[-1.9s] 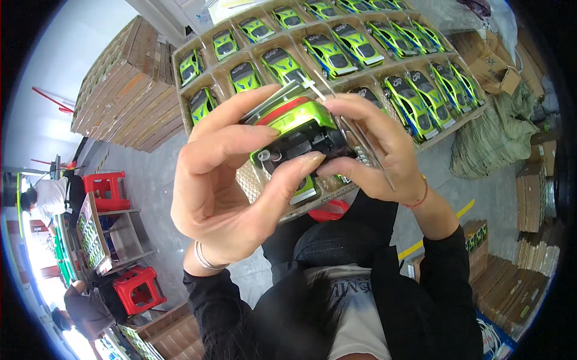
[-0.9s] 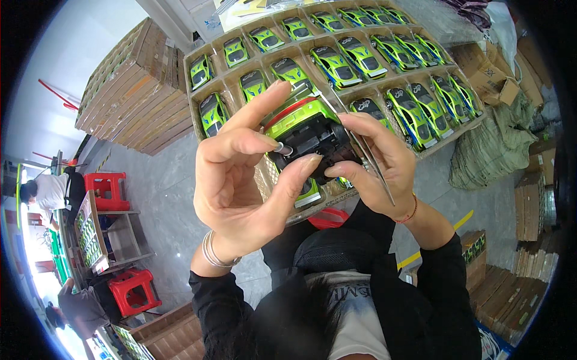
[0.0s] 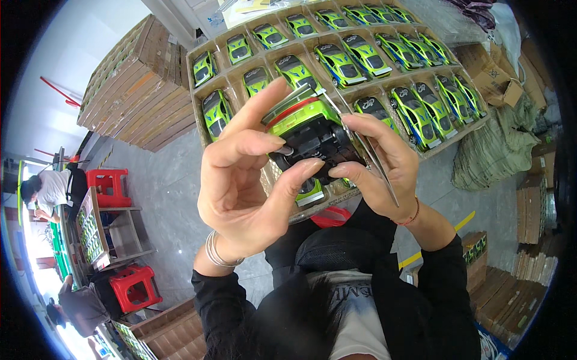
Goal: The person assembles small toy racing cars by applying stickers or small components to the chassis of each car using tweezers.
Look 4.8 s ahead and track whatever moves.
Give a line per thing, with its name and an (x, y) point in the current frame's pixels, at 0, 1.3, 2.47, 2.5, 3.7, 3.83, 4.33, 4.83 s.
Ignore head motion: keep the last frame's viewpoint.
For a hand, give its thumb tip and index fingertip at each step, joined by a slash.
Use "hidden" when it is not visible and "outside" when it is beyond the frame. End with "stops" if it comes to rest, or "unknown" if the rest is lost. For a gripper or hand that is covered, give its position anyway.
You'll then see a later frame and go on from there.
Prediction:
metal tweezers: (371, 155) (371, 158) (375, 169) (375, 169) (403, 168) (403, 167) (424, 179) (430, 174)
green toy racing car: (313, 139) (311, 137) (312, 144) (312, 144) (344, 139) (347, 139) (357, 158) hidden
left hand: (319, 171)/(273, 139) (317, 162)/(263, 129) (309, 154)/(270, 98) (309, 155)/(271, 98) (349, 155)/(341, 100) (347, 156)/(342, 104) (351, 172)/(355, 122) unknown
right hand: (337, 171)/(341, 120) (337, 168)/(347, 121) (332, 180)/(337, 127) (333, 180)/(337, 127) (377, 158)/(376, 168) (377, 154)/(375, 166) (443, 156)/(426, 175) (458, 153)/(434, 169)

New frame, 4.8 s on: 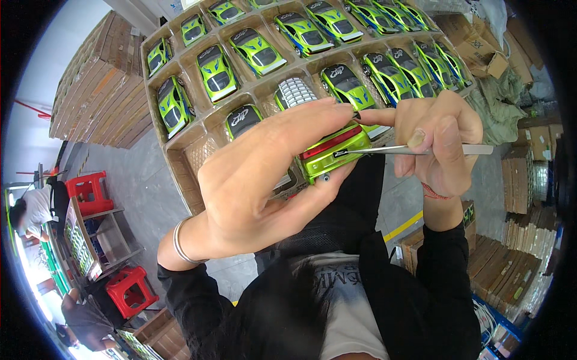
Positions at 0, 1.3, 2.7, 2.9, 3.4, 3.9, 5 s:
metal tweezers: (419, 150) (420, 147) (390, 135) (383, 137) (387, 136) (382, 137) (385, 142)
green toy racing car: hidden (329, 140) (209, 189) (205, 175) (198, 162) stops
green toy racing car: (248, 126) (248, 126) (248, 126) (248, 126) (248, 126) (252, 144) (255, 139)
right hand: (456, 124)/(423, 144) (445, 113)/(420, 139) (387, 105)/(372, 131) (373, 110)/(361, 133) (372, 111)/(364, 134) (361, 116)/(358, 140) (361, 126)/(361, 142)

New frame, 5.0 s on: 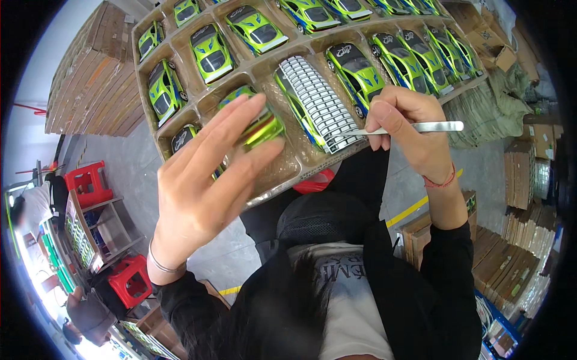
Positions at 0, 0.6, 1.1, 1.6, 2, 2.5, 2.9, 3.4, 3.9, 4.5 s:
metal tweezers: (401, 129) (405, 132) (447, 137) (445, 135) (445, 139) (445, 133) (446, 135) (447, 138) (445, 101) (406, 133)
green toy racing car: (252, 121) (328, 88) (346, 120) (346, 122) (349, 125) (354, 114) (353, 117) (347, 112) (303, 128) (253, 157)
left hand: (247, 170)/(272, 152) (308, 126)/(325, 55) (327, 149)/(319, 70) (333, 149)/(335, 78) (334, 145)/(344, 78) (339, 148)/(337, 119) (334, 148)/(330, 119) (335, 145)/(337, 124) (276, 163)/(292, 144) (271, 212)/(271, 201)
right hand: (375, 109)/(373, 127) (370, 114)/(370, 134) (495, 104)/(454, 132) (489, 99)/(451, 129) stops

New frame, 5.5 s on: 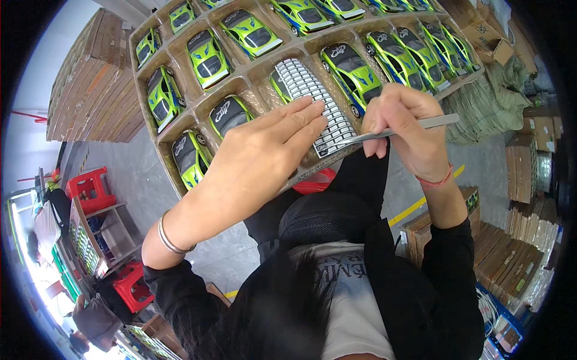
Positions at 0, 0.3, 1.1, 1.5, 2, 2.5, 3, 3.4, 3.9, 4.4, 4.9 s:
metal tweezers: (397, 130) (404, 116) (422, 118) (426, 120) (409, 119) (392, 91) stops
green toy racing car: (280, 87) (280, 87) (305, 109) (299, 94) (309, 87) (304, 93) (301, 93) (298, 93) (299, 93) (299, 93) (304, 89)
black and white sticker sheet: (316, 105) (316, 105) (326, 89) (326, 83) (318, 67) (313, 72) (309, 71) (306, 71) (307, 71) (307, 71) (314, 69)
left hand: (285, 149)/(324, 120) (299, 148)/(325, 117) (299, 133)/(352, 119) (306, 136)/(348, 115) (302, 109)/(299, 49) (297, 108)/(295, 64) (294, 108)/(289, 62) (291, 105)/(286, 61) (292, 105)/(286, 60) (292, 105)/(286, 60) (294, 106)/(288, 89)
right hand: (383, 99)/(377, 129) (419, 86)/(396, 113) (449, 88)/(429, 114) (452, 89)/(431, 114) (429, 99)/(402, 110) (412, 67)/(385, 87) (404, 72)/(382, 86) (403, 68)/(376, 84) stops

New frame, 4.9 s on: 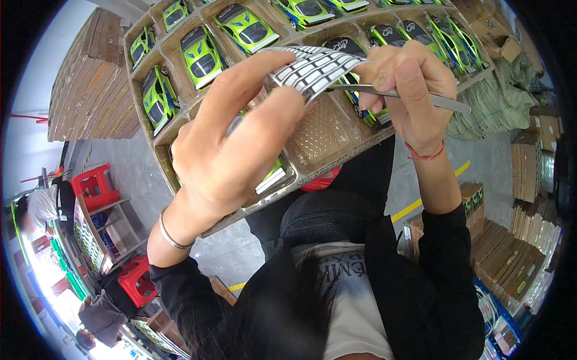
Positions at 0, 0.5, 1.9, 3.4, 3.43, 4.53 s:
metal tweezers: (397, 93) (400, 94) (450, 96) (459, 105) (462, 102) (447, 102)
green toy racing car: (302, 90) (312, 84) (305, 144) hidden hidden hidden
green toy racing car: (347, 54) (347, 54) (347, 54) (347, 54) (347, 54) (390, 61)
black and white sticker sheet: (313, 69) (310, 66) (319, 113) (354, 137) stops
left hand: (291, 110)/(283, 94) (288, 110)/(282, 99) (302, 171)/(311, 158) (330, 130)/(359, 110) (343, 125)/(372, 105) (365, 93)/(376, 46)
right hand: (412, 67)/(382, 85) (408, 69)/(381, 82) (460, 70)/(436, 85) (484, 90)/(459, 103) (491, 87)/(466, 95) (466, 86)/(441, 98)

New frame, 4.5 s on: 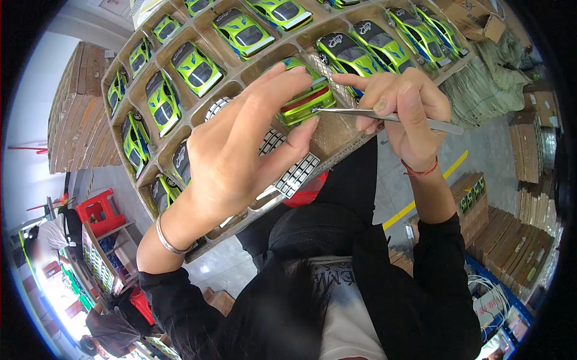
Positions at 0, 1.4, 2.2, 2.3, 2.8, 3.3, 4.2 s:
metal tweezers: (392, 117) (376, 116) (376, 117) (377, 118) (381, 108) (384, 109) (413, 80)
left hand: (299, 123)/(294, 75) (295, 118)/(287, 75) (294, 114)/(285, 74) (294, 115)/(285, 74) (293, 117)/(284, 74) (296, 118)/(297, 101) (326, 149)/(340, 134)
right hand: (414, 93)/(387, 112) (399, 101)/(376, 112) (401, 100)/(374, 112) (402, 99)/(373, 110) (401, 83)/(372, 102) (399, 84)/(371, 103) (441, 57)/(412, 69)

